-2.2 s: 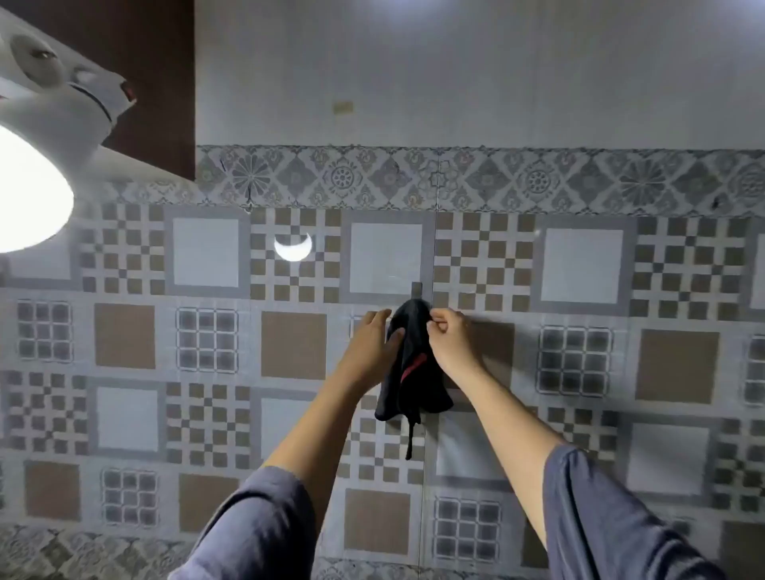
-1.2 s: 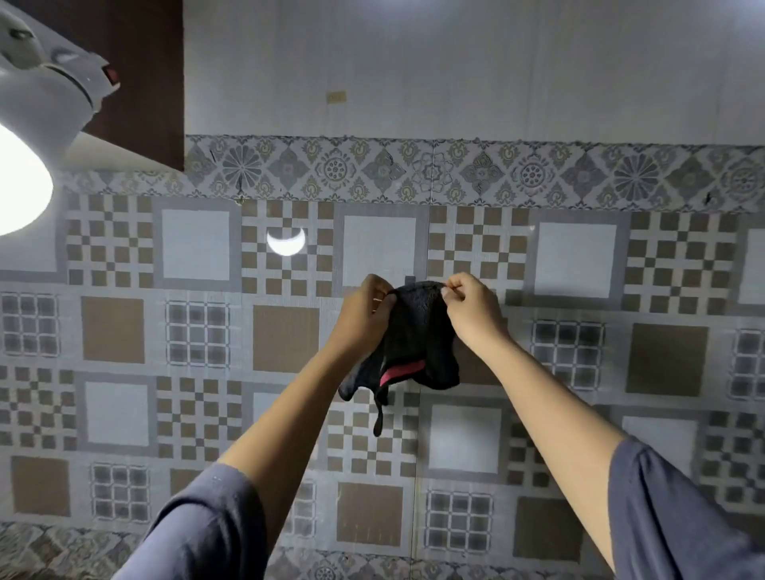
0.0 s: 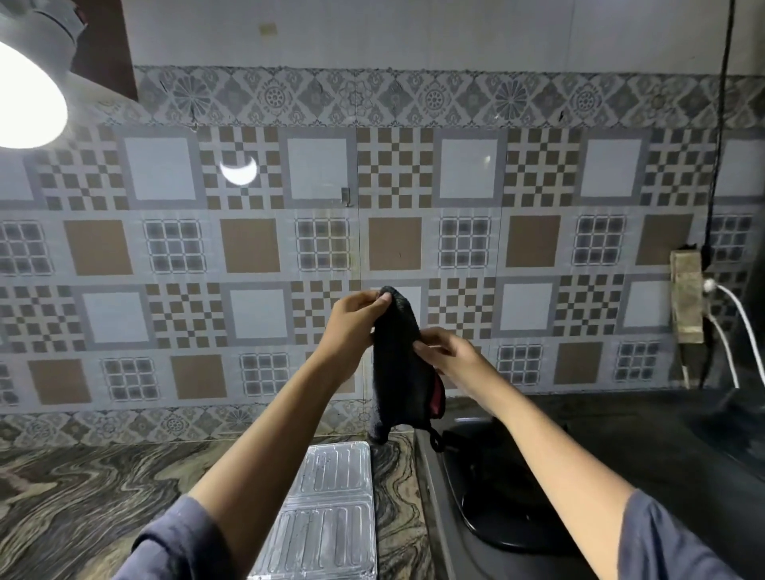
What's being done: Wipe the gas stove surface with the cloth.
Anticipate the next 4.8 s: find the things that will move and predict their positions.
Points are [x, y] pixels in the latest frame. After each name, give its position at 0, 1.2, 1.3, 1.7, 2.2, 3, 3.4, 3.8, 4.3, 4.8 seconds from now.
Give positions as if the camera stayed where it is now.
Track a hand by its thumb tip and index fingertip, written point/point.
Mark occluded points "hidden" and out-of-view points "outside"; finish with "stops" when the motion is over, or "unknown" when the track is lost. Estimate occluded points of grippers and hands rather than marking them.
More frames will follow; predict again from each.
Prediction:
black cloth with red stripe: [403, 365] [465, 319] [463, 317] [467, 328] [479, 331] [459, 385] [450, 412] [430, 418] [427, 412] [457, 408]
left hand: [391, 295]/[398, 308] [444, 268]/[454, 251] [440, 268]/[448, 250] [428, 268]/[433, 252] [450, 288]/[442, 275] [433, 363]/[430, 360] [424, 405]/[421, 399] [423, 421]/[413, 411] [424, 412]/[412, 400] [429, 406]/[418, 396]
right hand: [411, 342]/[406, 340] [485, 299]/[499, 300] [482, 301]/[496, 299] [487, 289]/[499, 276] [498, 289]/[494, 282] [472, 360]/[468, 355] [450, 387]/[438, 380] [427, 414]/[415, 402] [423, 402]/[414, 394] [454, 400]/[442, 393]

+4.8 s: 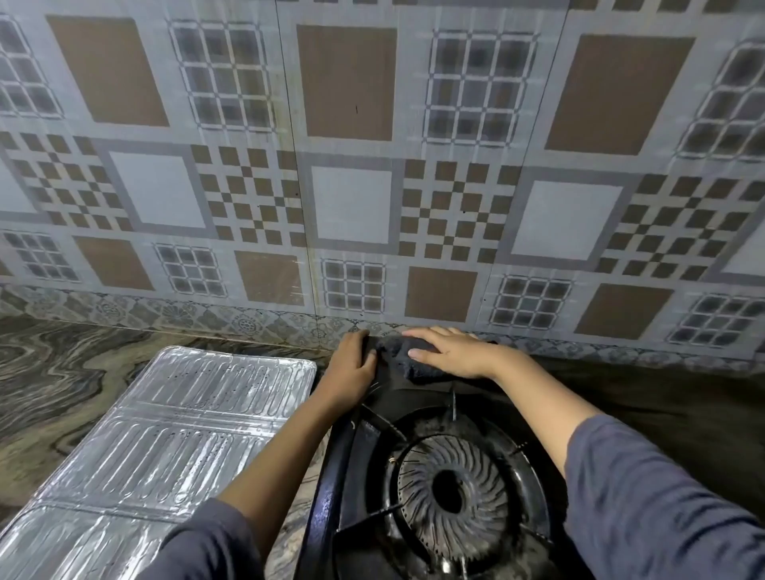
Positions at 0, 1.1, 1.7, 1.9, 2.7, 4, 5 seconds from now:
black cloth with red stripe: [412, 359] [462, 356] [483, 352] [521, 357] [669, 369] [667, 370] [554, 398]
left hand: [375, 350]/[368, 330] [424, 341]/[425, 341] [441, 342]/[429, 350] [476, 349]/[466, 353] [548, 356]/[533, 358] [534, 366]/[523, 344] [506, 363]/[503, 337]
right hand: [407, 352]/[401, 332] [457, 342]/[440, 335] [483, 334]/[475, 340] [523, 338]/[513, 339] [672, 352]/[654, 350] [657, 368]/[683, 355] [552, 406]/[525, 382]

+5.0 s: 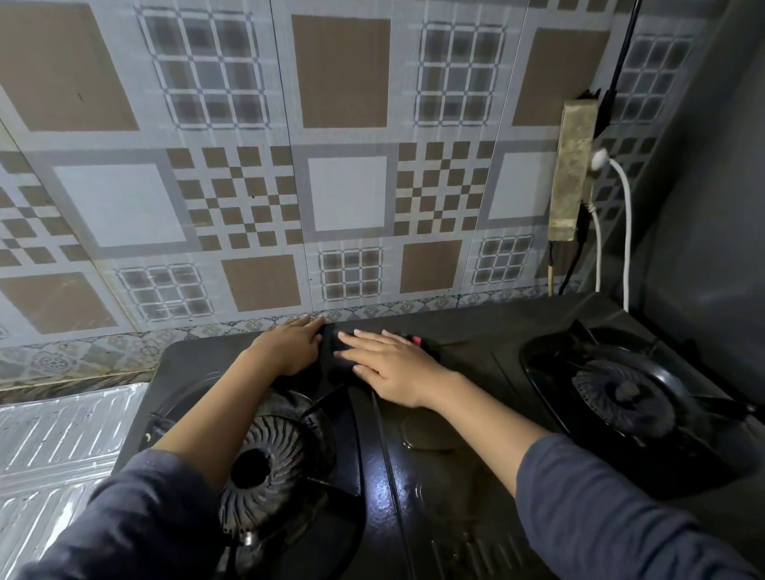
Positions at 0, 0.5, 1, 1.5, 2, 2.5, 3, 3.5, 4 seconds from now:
black cloth with red stripe: [359, 355] [429, 351] [474, 328] [477, 322] [457, 346] [428, 364] [461, 371] [467, 371] [414, 386]
left hand: [321, 334]/[323, 311] [347, 334]/[348, 311] [365, 339]/[360, 311] [366, 339]/[360, 313] [370, 350]/[371, 325] [370, 351]/[369, 340] [398, 369]/[390, 358] [422, 428]/[391, 371] [424, 453]/[380, 384]
right hand: [354, 363]/[336, 348] [428, 352]/[412, 336] [458, 325]/[461, 309] [464, 331]/[489, 307] [442, 350]/[454, 331] [412, 372]/[406, 350] [450, 374]/[441, 350] [468, 372]/[462, 351] [412, 384]/[398, 359]

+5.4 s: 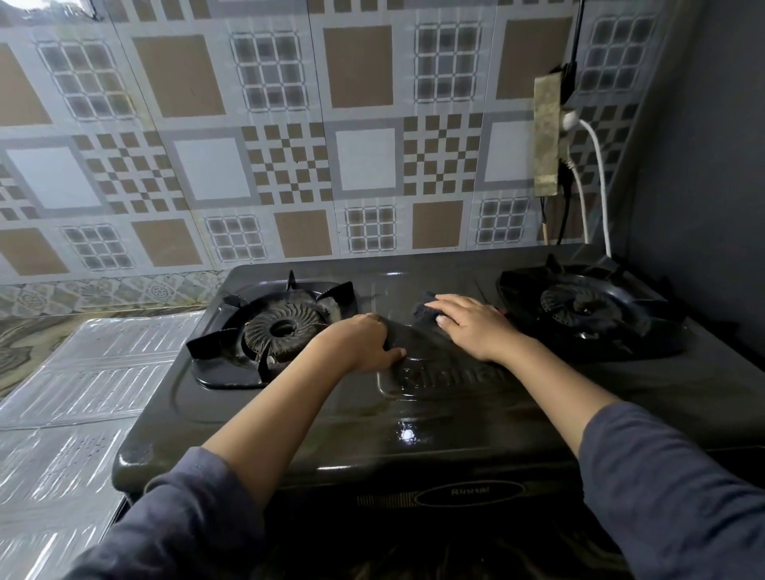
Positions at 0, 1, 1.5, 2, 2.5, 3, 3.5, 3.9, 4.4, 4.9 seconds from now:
black cloth with red stripe: [435, 315] [410, 338] [380, 326] [380, 354] [409, 373] [442, 327] [462, 307] [489, 350] [436, 386] [386, 403]
left hand: [404, 348]/[379, 338] [380, 373]/[379, 339] [358, 387]/[361, 344] [355, 390]/[355, 349] [356, 391]/[349, 344] [359, 387]/[350, 342] [358, 388]/[349, 342] [357, 386]/[347, 342] [343, 388]/[346, 347] [338, 385]/[347, 346]
right hand: [438, 315]/[425, 301] [411, 332]/[401, 317] [382, 321]/[372, 307] [380, 344]/[370, 329] [413, 375]/[392, 357] [444, 325]/[434, 309] [461, 304]/[468, 294] [486, 347]/[501, 331] [430, 387]/[448, 363] [380, 413]/[388, 385]

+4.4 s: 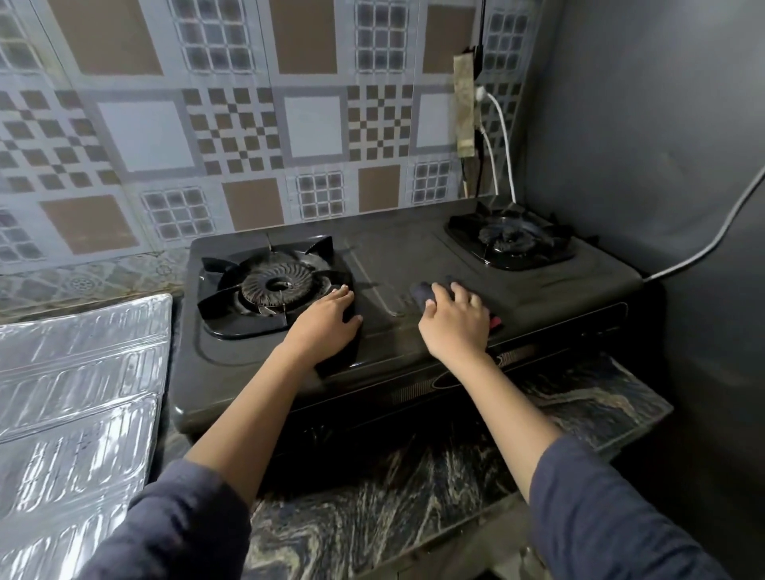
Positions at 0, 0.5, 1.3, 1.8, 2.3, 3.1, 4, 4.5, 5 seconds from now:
black cloth with red stripe: [433, 300] [401, 318] [464, 308] [506, 287] [549, 278] [589, 263] [484, 282] [478, 277] [495, 295]
left hand: [360, 316]/[350, 286] [355, 315]/[350, 285] [387, 298]/[394, 289] [411, 285]/[409, 283] [425, 277]/[419, 270] [429, 274]/[420, 266] [426, 275]/[418, 270] [422, 279]/[415, 267] [399, 293]/[393, 281]
right hand: [431, 299]/[437, 283] [403, 322]/[396, 306] [475, 310]/[459, 302] [518, 285]/[499, 275] [560, 276]/[542, 267] [598, 263]/[592, 262] [488, 280]/[478, 265] [481, 276]/[468, 268] [501, 298]/[494, 289]

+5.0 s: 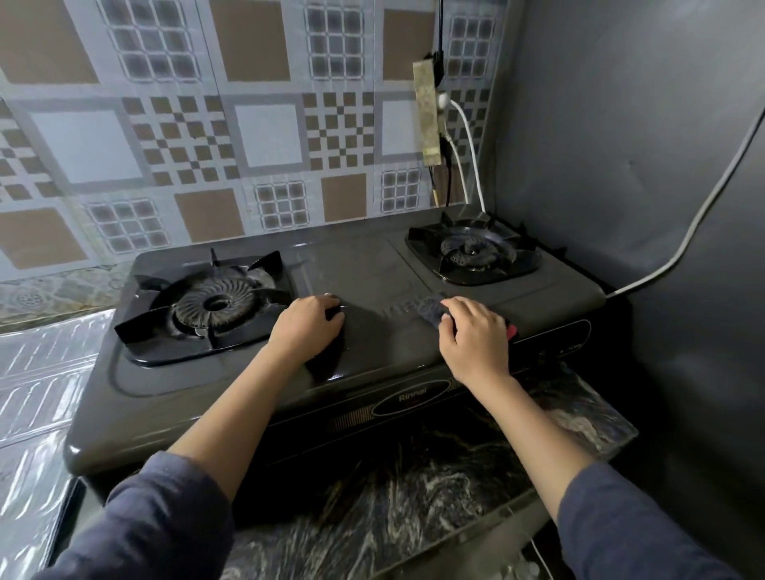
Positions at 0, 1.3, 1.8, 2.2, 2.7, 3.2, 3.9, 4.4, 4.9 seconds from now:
black cloth with red stripe: [442, 315] [331, 346] [298, 358] [282, 362] [245, 379] [184, 396] [105, 407] [80, 431] [77, 474]
left hand: [340, 313]/[337, 300] [251, 360]/[264, 326] [138, 459]/[166, 356] [91, 495]/[131, 365] [107, 485]/[101, 373] [107, 472]/[77, 388] [128, 494]/[104, 454] [127, 495]/[89, 459] [128, 499]/[113, 467]
right hand: [447, 319]/[443, 308] [322, 345]/[336, 335] [290, 355]/[306, 353] [278, 360]/[293, 341] [233, 377]/[249, 346] [170, 398]/[193, 366] [97, 408]/[87, 380] [43, 432]/[73, 427] [42, 488]/[53, 469]

